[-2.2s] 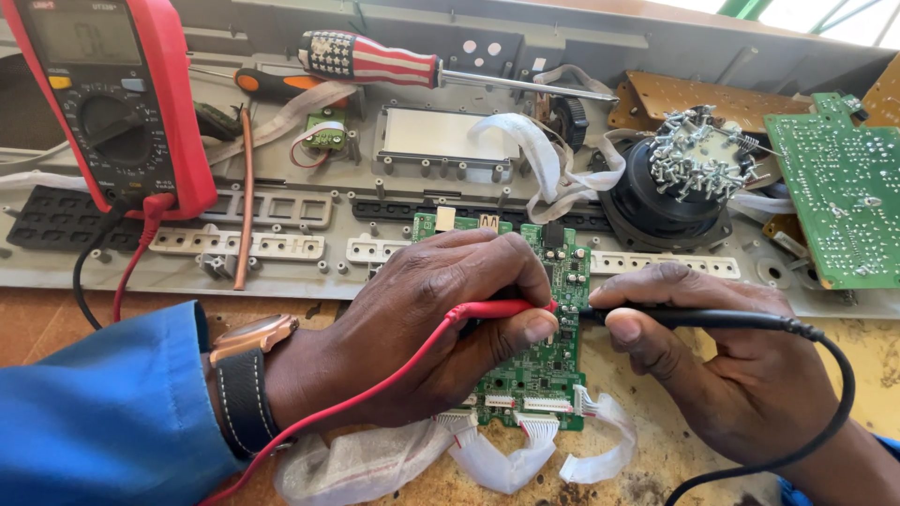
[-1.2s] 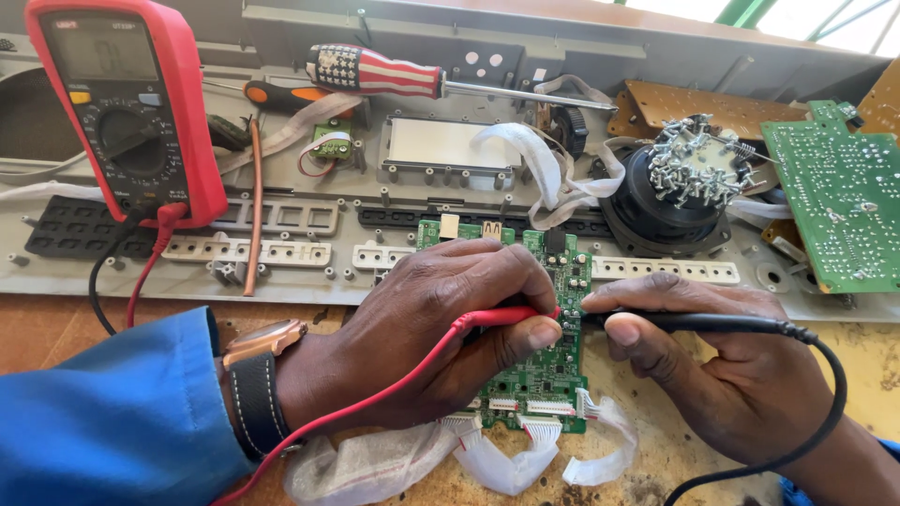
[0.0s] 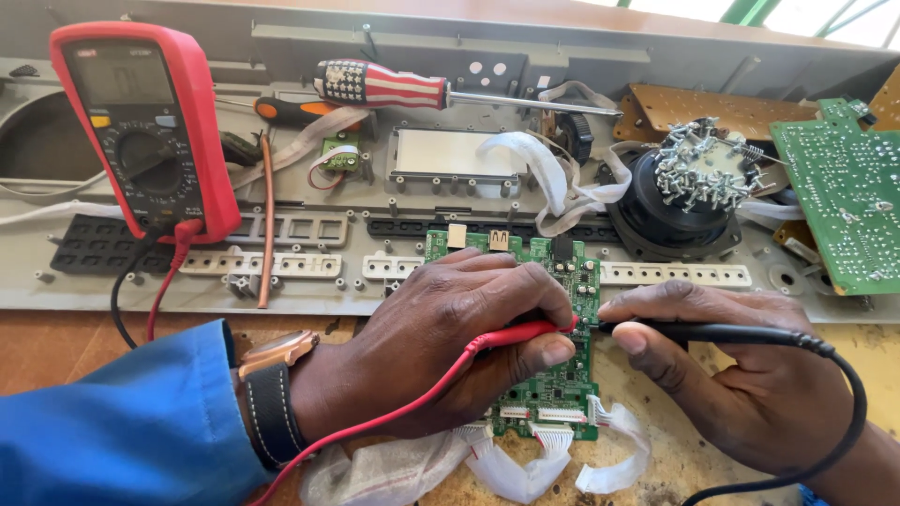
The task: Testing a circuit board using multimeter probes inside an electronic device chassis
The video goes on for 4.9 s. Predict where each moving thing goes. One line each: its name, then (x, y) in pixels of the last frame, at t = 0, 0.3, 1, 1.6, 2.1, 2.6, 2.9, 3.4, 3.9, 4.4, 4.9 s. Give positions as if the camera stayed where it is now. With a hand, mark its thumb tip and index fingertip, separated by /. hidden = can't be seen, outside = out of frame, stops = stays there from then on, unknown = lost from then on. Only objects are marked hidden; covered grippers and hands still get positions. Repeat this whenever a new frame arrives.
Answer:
black multimeter probe: (700, 332) (700, 338) (699, 342) (694, 342) (694, 342) (695, 337) (696, 330) (701, 326) (696, 312) (700, 307) (699, 299)
right hand: (627, 340)/(605, 317) (620, 342)/(602, 319) (618, 345)/(600, 324) (622, 349)/(602, 318) (624, 348)/(601, 319) (623, 344)/(600, 322) (623, 340)/(597, 318) (622, 335)/(603, 309) (636, 317)/(614, 302) (645, 308)/(613, 303) (651, 299)/(612, 301)

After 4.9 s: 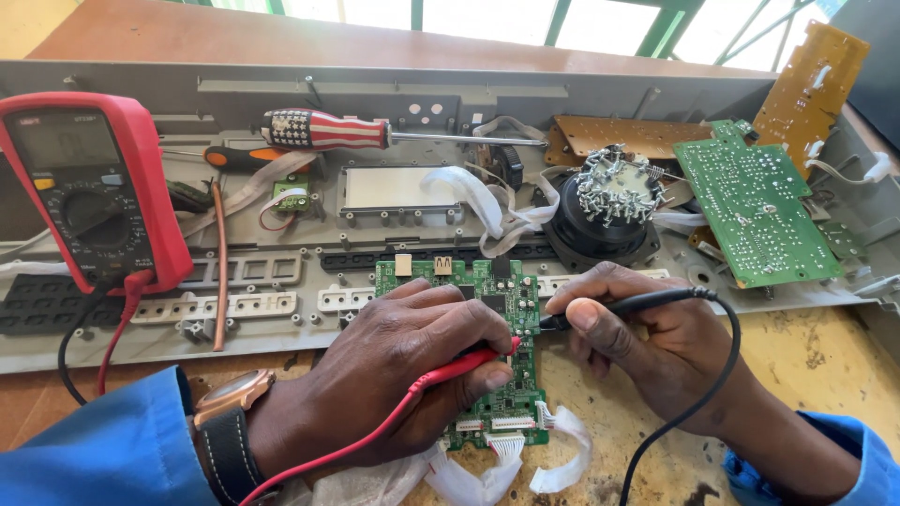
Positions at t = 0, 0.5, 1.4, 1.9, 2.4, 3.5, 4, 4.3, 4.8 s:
black multimeter probe: (620, 306) (621, 308) (621, 316) (621, 318) (620, 318) (625, 359) stops
left hand: (506, 372)/(504, 351) (510, 369)/(504, 356) (509, 371)/(504, 351) (509, 371)/(504, 351) (505, 369)/(501, 351) (502, 361)/(501, 341) (501, 364)/(504, 342) (502, 362)/(493, 363) (504, 370)/(490, 368)
right hand: (579, 310)/(550, 315) (579, 312)/(555, 319) (563, 326)/(548, 329) (563, 326)/(548, 329) (564, 327)/(551, 326) (553, 347)/(555, 344) stops

